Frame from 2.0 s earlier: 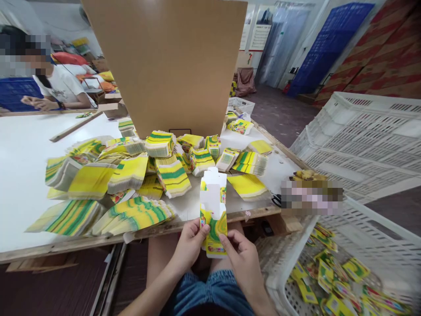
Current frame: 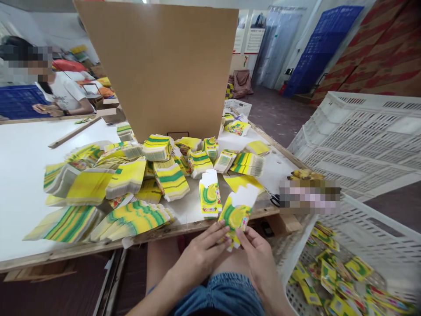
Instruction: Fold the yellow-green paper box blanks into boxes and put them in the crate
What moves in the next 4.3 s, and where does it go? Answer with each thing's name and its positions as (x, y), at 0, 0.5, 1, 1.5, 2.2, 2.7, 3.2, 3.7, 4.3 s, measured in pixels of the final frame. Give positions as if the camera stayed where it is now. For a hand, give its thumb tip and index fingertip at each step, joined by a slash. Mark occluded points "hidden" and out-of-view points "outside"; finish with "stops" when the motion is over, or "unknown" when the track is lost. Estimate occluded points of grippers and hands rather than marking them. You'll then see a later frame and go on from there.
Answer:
yellow-green paper box: (236, 214) (220, 239) (223, 248) (223, 257) (254, 257) hidden hidden hidden hidden
yellow-green paper box: (210, 195) (210, 195) (210, 195) (210, 195) (210, 195) (211, 196) (217, 240) (218, 240) (224, 276)
left hand: (219, 249)/(231, 235) (221, 249)/(231, 236) (220, 245)/(216, 224) (224, 256)/(226, 236) (229, 242)/(229, 222) (207, 217)/(212, 213) (211, 238)/(217, 221) (214, 236)/(219, 228) (226, 280)/(222, 249)
right hand: (237, 229)/(232, 228) (229, 244)/(226, 240) (234, 244)/(231, 227) (240, 235)/(233, 228) (263, 242)/(260, 236) (231, 227)/(225, 230) (227, 246)/(224, 244) (224, 248)/(222, 254) (235, 251)/(228, 257)

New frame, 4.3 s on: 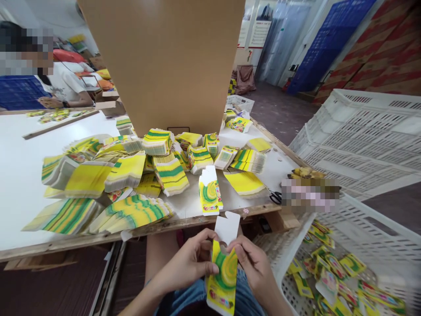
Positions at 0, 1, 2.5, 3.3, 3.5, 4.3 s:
yellow-green paper box: (223, 270) (226, 260) hidden hidden hidden hidden
yellow-green paper box: (210, 192) (210, 192) (214, 239) (223, 261) (222, 253) (226, 259)
left hand: (224, 274)/(221, 243) (231, 261)/(227, 233) (213, 229)/(218, 226) (221, 259)/(220, 222) (220, 250)/(223, 228) (229, 254)/(230, 232)
right hand: (234, 245)/(227, 251) (233, 241)/(229, 229) (221, 241)/(219, 246) (236, 238)/(234, 231) (236, 235)/(231, 222) (233, 238)/(226, 225)

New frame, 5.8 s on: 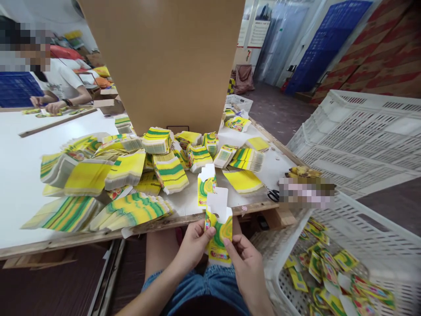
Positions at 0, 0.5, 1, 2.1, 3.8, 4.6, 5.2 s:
yellow-green paper box: (219, 230) (227, 264) (225, 250) hidden hidden hidden hidden
yellow-green paper box: (207, 185) (207, 185) (207, 185) (209, 186) (222, 220) (212, 220) (219, 242)
left hand: (219, 227)/(221, 221) (227, 259)/(224, 229) (224, 248)/(229, 225) (203, 206)/(210, 202) (217, 223)/(225, 213) (211, 220)/(202, 206) (217, 244)/(215, 217)
right hand: (224, 241)/(224, 243) (235, 241)/(232, 252) (230, 240)/(228, 224) (249, 229)/(241, 227) (313, 149)/(313, 149) (218, 228)/(217, 218) (231, 237)/(226, 222)

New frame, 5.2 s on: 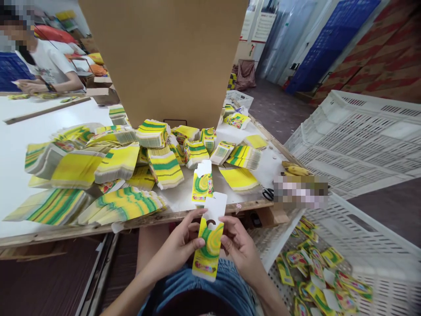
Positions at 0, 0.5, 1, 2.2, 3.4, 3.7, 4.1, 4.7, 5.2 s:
yellow-green paper box: (210, 241) (212, 250) (213, 250) hidden hidden hidden hidden hidden hidden
yellow-green paper box: (202, 184) (202, 184) (202, 184) (212, 238) (211, 245) (213, 253) (212, 248) (278, 248) hidden
left hand: (208, 243)/(207, 214) (214, 248)/(216, 224) (217, 248)/(215, 221) (207, 227)/(221, 219) (210, 250)/(208, 234) (211, 256)/(206, 213) (212, 248)/(216, 224) (228, 223)/(229, 199) (208, 210)/(210, 191)
right hand: (223, 235)/(219, 220) (230, 231)/(215, 226) (212, 234)/(213, 221) (223, 246)/(222, 235) (221, 241)/(218, 221) (224, 233)/(219, 228) (215, 239)/(213, 223) (272, 234)/(271, 225) (219, 183)/(221, 181)

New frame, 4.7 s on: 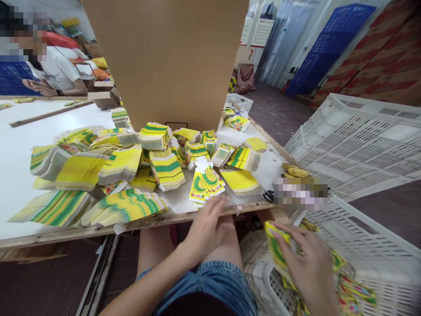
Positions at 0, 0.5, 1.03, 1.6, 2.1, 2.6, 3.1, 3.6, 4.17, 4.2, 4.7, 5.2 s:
yellow-green paper box: hidden (209, 185) (206, 184) (204, 209) (202, 217) (207, 225) (209, 243) (208, 239) (223, 245) (232, 245) hidden hidden
yellow-green paper box: hidden hidden hidden hidden hidden hidden (200, 186) (200, 186) (200, 186) (200, 186) (206, 188) (206, 207)
left hand: (229, 224)/(230, 200) (209, 211)/(211, 192) (206, 205)/(199, 185) (200, 210)/(213, 203) (202, 217)/(208, 212) (202, 226)/(197, 202) (206, 242)/(205, 221) (208, 240)/(211, 215) (220, 238)/(222, 215) (220, 235)/(223, 213) (211, 218)/(216, 202) (201, 206)/(211, 197)
right hand: (273, 235)/(271, 226) (220, 184)/(221, 183) (216, 186)/(217, 188) (214, 215)/(214, 212) (208, 227)/(207, 220) (212, 226)/(220, 204) (217, 225)/(212, 226) (214, 229)/(210, 214) (234, 226)/(229, 216) (240, 227)/(235, 217) (222, 193)/(225, 188) (218, 212)/(217, 207)

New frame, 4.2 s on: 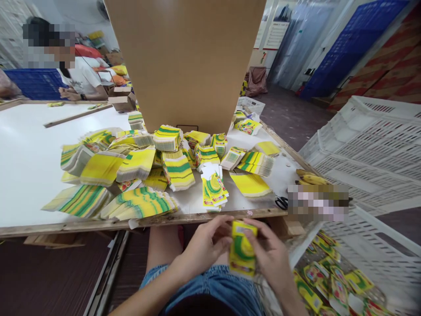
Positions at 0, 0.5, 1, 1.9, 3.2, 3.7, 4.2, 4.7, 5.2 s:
yellow-green paper box: (212, 188) (218, 190) (219, 208) (215, 223) (214, 240) (233, 243) hidden hidden hidden
yellow-green paper box: hidden hidden hidden hidden (214, 189) (214, 189) (218, 191) (225, 236) (216, 234)
left hand: (231, 238)/(234, 216) (222, 220)/(227, 205) (213, 207)/(222, 199) (211, 223)/(205, 200) (214, 235)/(210, 217) (232, 240)/(228, 220) (213, 214)/(222, 207) (220, 228)/(232, 216) (215, 222)/(222, 220)
right hand: (252, 231)/(247, 221) (234, 196)/(236, 191) (230, 215)/(228, 210) (222, 225)/(227, 204) (219, 226)/(218, 215) (239, 223)/(232, 215) (241, 219)/(234, 220) (231, 236)/(230, 234) (224, 234)/(221, 233)

